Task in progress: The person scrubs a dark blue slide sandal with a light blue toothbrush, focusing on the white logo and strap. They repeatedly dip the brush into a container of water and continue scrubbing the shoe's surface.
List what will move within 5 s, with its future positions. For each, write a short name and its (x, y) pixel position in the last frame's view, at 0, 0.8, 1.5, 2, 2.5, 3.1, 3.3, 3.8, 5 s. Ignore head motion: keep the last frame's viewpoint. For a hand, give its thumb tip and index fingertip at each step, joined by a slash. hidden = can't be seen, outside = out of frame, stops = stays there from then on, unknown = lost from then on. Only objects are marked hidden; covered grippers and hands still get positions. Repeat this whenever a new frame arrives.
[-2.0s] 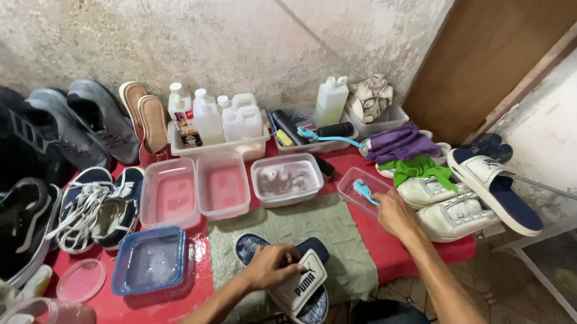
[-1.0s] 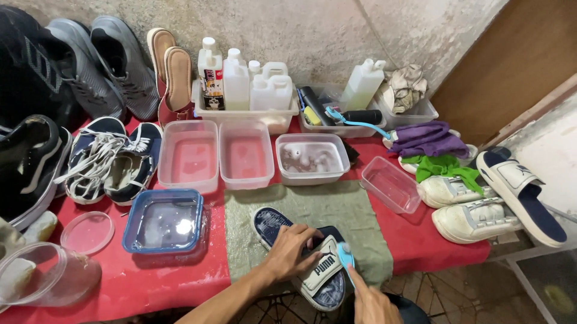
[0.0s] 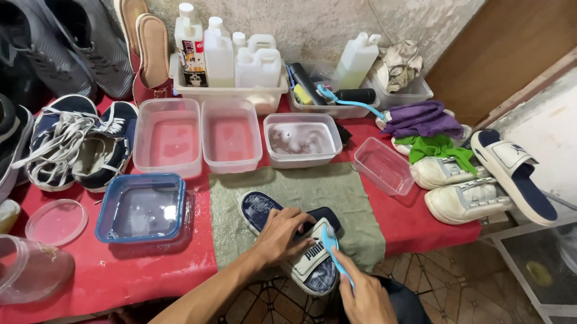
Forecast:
light blue toothbrush: (337, 258) (315, 248) (320, 264) (356, 257) (327, 273) (310, 247) (324, 263) (304, 252) (280, 222)
dark blue slide sandal with white Puma strap: (294, 243) (289, 242) (292, 241) (290, 239) (290, 241) (288, 237) (290, 240) (271, 220) (264, 217)
left hand: (314, 243)/(312, 224) (298, 215)/(315, 223) (302, 215)/(315, 222) (324, 237)/(316, 224) (299, 264)/(294, 242) (291, 261)/(292, 230) (293, 259)/(291, 225) (280, 232)/(278, 208) (281, 231)/(267, 202)
right hand: (344, 274)/(332, 245) (327, 276)/(315, 242) (335, 284)/(320, 254) (355, 266)/(354, 242) (330, 280)/(321, 258) (317, 265)/(308, 242) (313, 277)/(321, 247) (286, 272)/(301, 232) (294, 225)/(278, 212)

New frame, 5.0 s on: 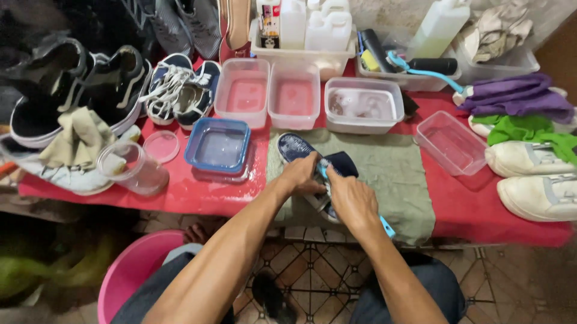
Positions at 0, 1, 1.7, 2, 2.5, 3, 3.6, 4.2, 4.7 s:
light blue toothbrush: (326, 178) (336, 198) (334, 190) (332, 177) (334, 199) (330, 192) (331, 182) (333, 186) (324, 176)
right hand: (339, 183)/(327, 170) (342, 209)/(340, 191) (339, 202)/(338, 187) (336, 186)/(332, 172) (358, 213)/(339, 192) (349, 210)/(335, 185) (348, 201)/(336, 177) (350, 207)/(338, 188) (337, 193)/(328, 176)

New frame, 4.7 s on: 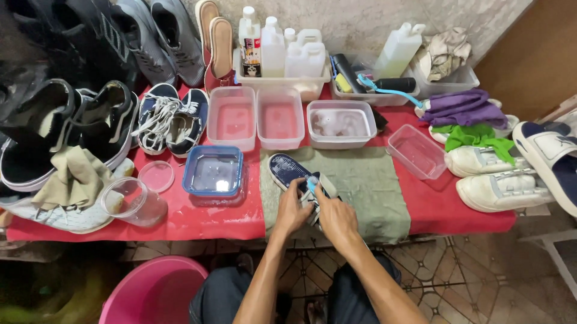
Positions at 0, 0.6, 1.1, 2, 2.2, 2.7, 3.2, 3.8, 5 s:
light blue toothbrush: (314, 190) (319, 209) (307, 196) (309, 207) (312, 204) (311, 195) (318, 206) (319, 200) (317, 190)
left hand: (312, 206)/(305, 180) (302, 201)/(294, 180) (302, 202)/(296, 184) (296, 203)/(296, 186) stops
right hand: (327, 204)/(317, 189) (340, 226)/(325, 203) (314, 204)/(308, 191) (325, 216)/(312, 203) (322, 210)/(314, 201) (318, 202)/(313, 191) (328, 217)/(320, 205) (328, 211)/(322, 197) (328, 202)/(322, 186)

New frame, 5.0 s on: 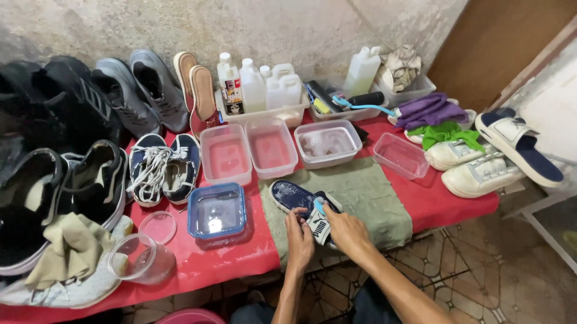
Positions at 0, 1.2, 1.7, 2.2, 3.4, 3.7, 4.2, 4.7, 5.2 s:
light blue toothbrush: (322, 211) (356, 215) (371, 190) (363, 141) (338, 147) (388, 142) (395, 159) (405, 155) (329, 232)
left hand: (302, 226)/(306, 212) (330, 209)/(330, 195) (328, 214)/(326, 204) (327, 210)/(325, 203) (323, 214)/(323, 205) (324, 213)/(323, 205) (325, 214)/(324, 206) (325, 215)/(323, 208) (326, 212)/(318, 205)
right hand: (335, 220)/(325, 205) (356, 216)/(351, 207) (378, 202)/(369, 183) (336, 133)/(331, 139) (347, 157)/(340, 154) (396, 149)/(391, 144) (404, 164)/(396, 165) (413, 162)/(408, 158) (350, 247)/(329, 229)

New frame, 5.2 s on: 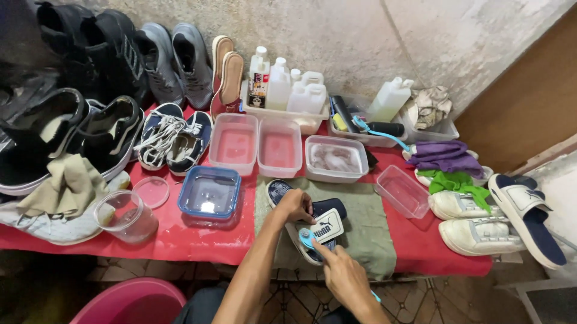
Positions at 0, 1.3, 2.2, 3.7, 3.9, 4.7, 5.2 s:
light blue toothbrush: (312, 244) (301, 236) (313, 250) (319, 239) (311, 247) (313, 244) (310, 238)
right hand: (328, 264)/(313, 241) (315, 255)/(300, 232) (329, 278)/(314, 249) (334, 259)/(322, 234) (326, 267)/(313, 242) (334, 266)/(316, 241) (327, 256)/(312, 237)

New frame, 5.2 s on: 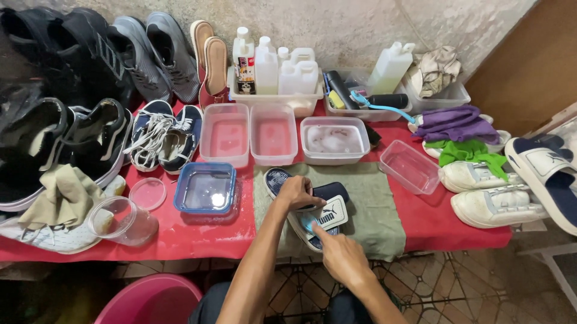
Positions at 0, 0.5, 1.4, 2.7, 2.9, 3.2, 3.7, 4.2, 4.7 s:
light blue toothbrush: (311, 226) (298, 219) (303, 222) (316, 235) (320, 213) (323, 227) (315, 217) (296, 217) (313, 233)
left hand: (324, 204)/(308, 196) (325, 198)/(308, 197) (325, 193)/(309, 197) (322, 190)/(308, 196) (320, 184)/(307, 196) (314, 176)/(308, 193) (306, 168)/(309, 191) (307, 167)/(310, 190) (305, 163)/(308, 190)
right hand: (329, 243)/(313, 224) (315, 238)/(301, 223) (317, 244)/(305, 225) (325, 257)/(318, 230) (329, 231)/(327, 210) (334, 240)/(326, 221) (323, 229)/(317, 213) (315, 239)/(300, 226) (323, 250)/(302, 224)

